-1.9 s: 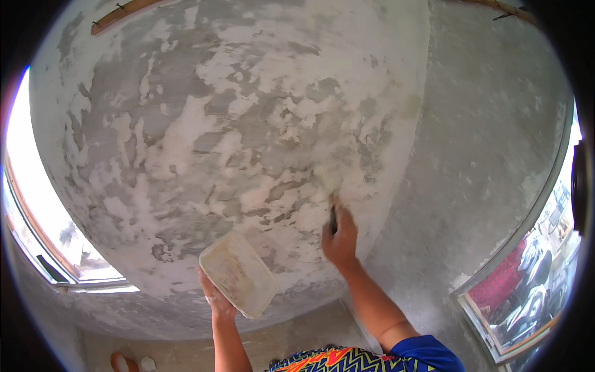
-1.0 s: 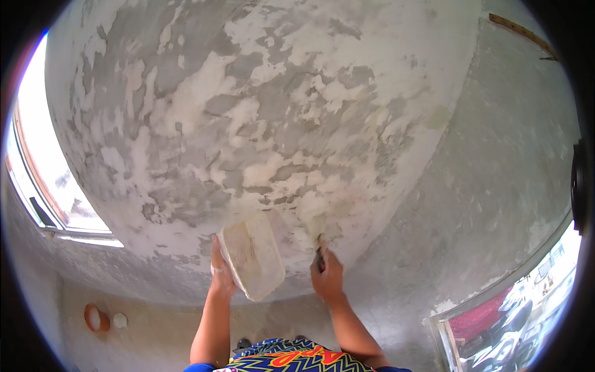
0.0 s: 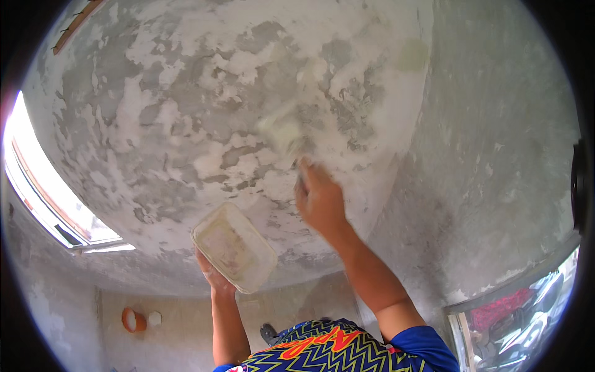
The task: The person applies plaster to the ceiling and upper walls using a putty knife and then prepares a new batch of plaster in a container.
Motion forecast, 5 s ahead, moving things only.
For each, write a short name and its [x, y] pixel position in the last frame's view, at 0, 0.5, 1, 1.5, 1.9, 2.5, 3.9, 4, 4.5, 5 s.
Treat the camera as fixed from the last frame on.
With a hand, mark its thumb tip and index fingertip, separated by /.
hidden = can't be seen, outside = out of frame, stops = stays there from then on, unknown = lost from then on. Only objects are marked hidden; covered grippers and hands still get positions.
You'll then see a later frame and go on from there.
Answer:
white rectangular plastic container: [234, 247] [222, 268] [204, 280] [139, 302] [119, 305] [90, 284] [73, 300] [70, 296] [64, 283] [63, 286]
putty knife with black and red handle: [294, 152] [272, 215] [231, 279] [173, 296] [150, 292] [119, 282] [69, 293] [68, 289] [67, 264] [69, 248]
left hand: [196, 243]/[214, 225] [185, 274]/[201, 252] [160, 282]/[182, 261] [111, 301]/[128, 277] [98, 308]/[111, 286] [75, 298]/[80, 278] [62, 302]/[70, 291] [60, 297]/[68, 287] [55, 286]/[63, 279] [55, 288]/[61, 281]
right hand: [302, 186]/[302, 158] [287, 234]/[279, 205] [241, 282]/[233, 284] [177, 294]/[180, 296] [153, 289]/[157, 292] [123, 282]/[126, 287] [70, 291]/[72, 294] [69, 288]/[71, 291] [68, 266]/[70, 270] [69, 252]/[72, 251]

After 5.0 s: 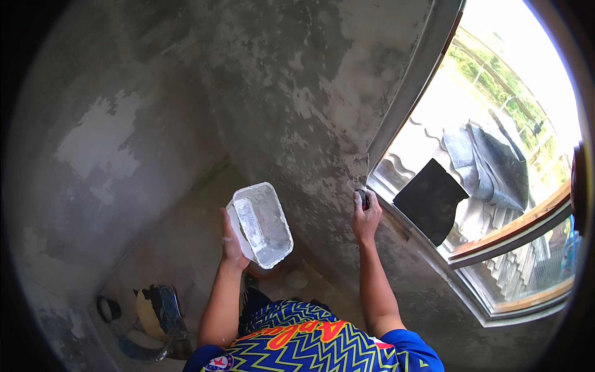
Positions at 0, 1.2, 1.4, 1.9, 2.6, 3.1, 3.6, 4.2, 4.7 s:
white rectangular plastic container: [261, 225] [228, 178] [243, 191] [286, 239] [357, 333] [360, 340] [338, 302] [354, 299] [348, 301]
putty knife with black and red handle: [361, 183] [347, 220] [328, 210] [311, 279] [347, 334] [359, 320] [391, 282] [371, 284] [373, 300]
left hand: [222, 209]/[254, 200] [221, 175]/[248, 179] [235, 186]/[261, 192] [273, 224]/[301, 237] [295, 283]/[316, 255] [312, 302]/[322, 284] [295, 278]/[306, 276] [311, 272]/[321, 276] [301, 269]/[314, 272]
right hand: [359, 193]/[362, 194] [344, 222]/[334, 233] [324, 220]/[321, 230] [313, 295]/[324, 291] [342, 351]/[349, 340] [350, 336]/[354, 331] [389, 287]/[392, 284] [371, 286]/[369, 288] [369, 298]/[362, 299]

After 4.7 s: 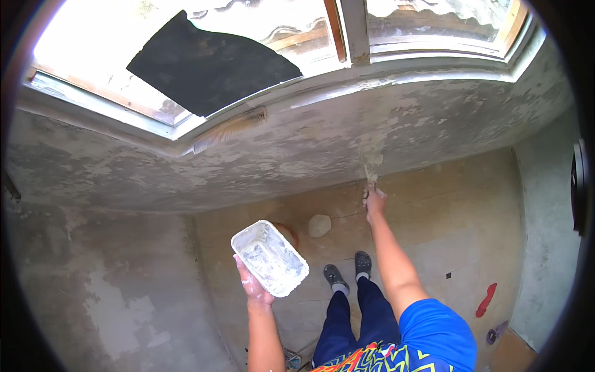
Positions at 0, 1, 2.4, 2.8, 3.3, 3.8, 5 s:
white rectangular plastic container: [270, 259] [287, 252] [319, 230] [334, 229] stops
putty knife with black and red handle: [372, 179] [353, 191] [325, 223] [335, 219] [341, 218] [318, 223] [328, 234]
left hand: [233, 257]/[258, 240] [261, 254]/[279, 243] [312, 225]/[317, 221] [308, 233]/[309, 229] [316, 233]/[315, 229] [309, 236]/[307, 233] [308, 239]/[310, 229]
right hand: [365, 182]/[361, 189] [349, 199]/[351, 207] [329, 228]/[334, 227] [338, 227]/[341, 224] [341, 225]/[343, 219] [323, 231]/[322, 225] [335, 239]/[336, 235]

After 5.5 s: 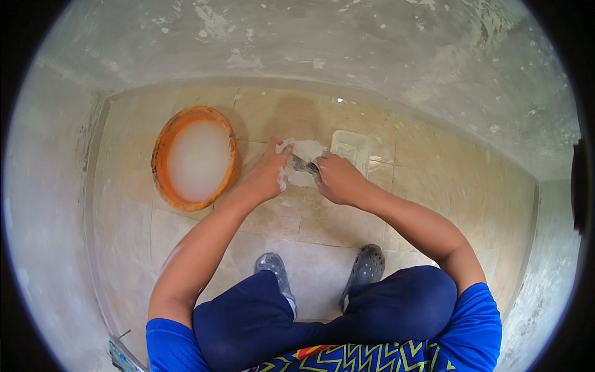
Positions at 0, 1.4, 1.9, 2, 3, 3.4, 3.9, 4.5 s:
putty knife with black and red handle: [307, 166] [303, 165] [300, 167] [299, 168] [311, 181] [336, 164] [366, 165] [365, 158]
plastic bag of white plaster powder: [302, 161] [292, 152] [290, 150] [286, 157] [285, 165] stops
left hand: [281, 176]/[290, 144] [280, 171]/[287, 146] [275, 168]/[279, 141] [270, 172]/[276, 146] [266, 173]/[268, 145] [279, 165]/[277, 144] [285, 161]/[286, 136] [271, 161]/[269, 146]
right hand: [319, 177]/[324, 173] [300, 170]/[305, 166] [303, 173]/[307, 173] [304, 177]/[309, 178] [323, 189]/[327, 186] [349, 177]/[354, 175] [374, 178]/[378, 170] [373, 169]/[378, 159]

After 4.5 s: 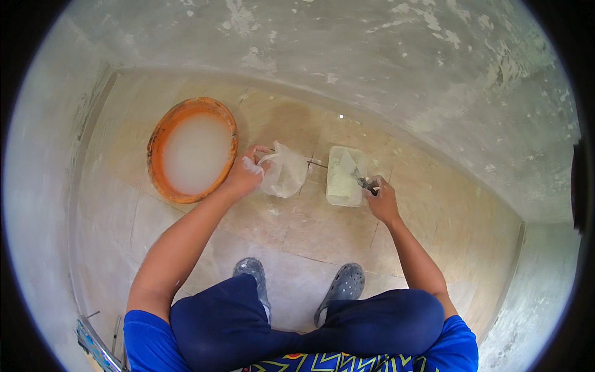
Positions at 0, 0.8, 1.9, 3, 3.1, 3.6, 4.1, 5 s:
plastic bag of white plaster powder: [284, 171] [281, 174] [289, 188] [285, 186] [286, 187] [287, 186] [284, 188] [292, 187]
left hand: [267, 167]/[267, 152] [271, 160]/[271, 154] [293, 179]/[295, 171] [291, 166]/[289, 174] [292, 167]/[294, 177] [292, 182]/[292, 181] [289, 171]/[290, 182] [302, 185]/[295, 188]
right hand: [365, 191]/[371, 182] [308, 176]/[314, 176] [297, 181]/[301, 183] [300, 172]/[301, 160] [300, 174]/[301, 161] [304, 178]/[304, 174] [295, 185]/[303, 180] [307, 184]/[312, 180]

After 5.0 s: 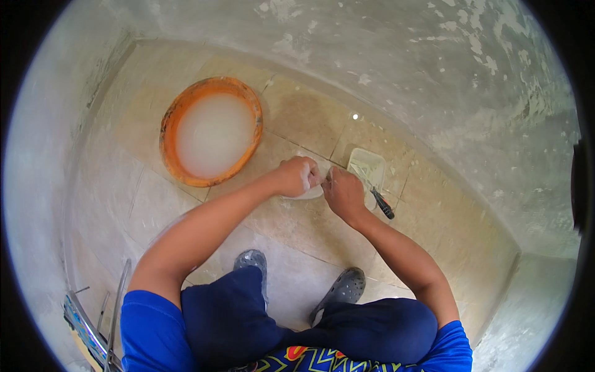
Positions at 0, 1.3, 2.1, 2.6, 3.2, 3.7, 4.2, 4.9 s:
plastic bag of white plaster powder: [309, 182] [278, 187] stops
translucent plastic cup: hidden hidden hidden hidden hidden hidden [201, 123] [220, 114]
left hand: [322, 182]/[314, 184] [220, 129]/[217, 124] [200, 142]/[204, 138] [204, 129]/[199, 130] [210, 137]/[208, 134] [209, 129]/[203, 132] [203, 124]/[193, 126] [189, 115]/[198, 116]
right hand: [326, 182]/[332, 178] [252, 143]/[246, 138] [238, 150]/[239, 153] [234, 134]/[233, 135] [236, 144]/[236, 144] [229, 136]/[232, 134] [215, 143]/[214, 112] [226, 134]/[233, 101]

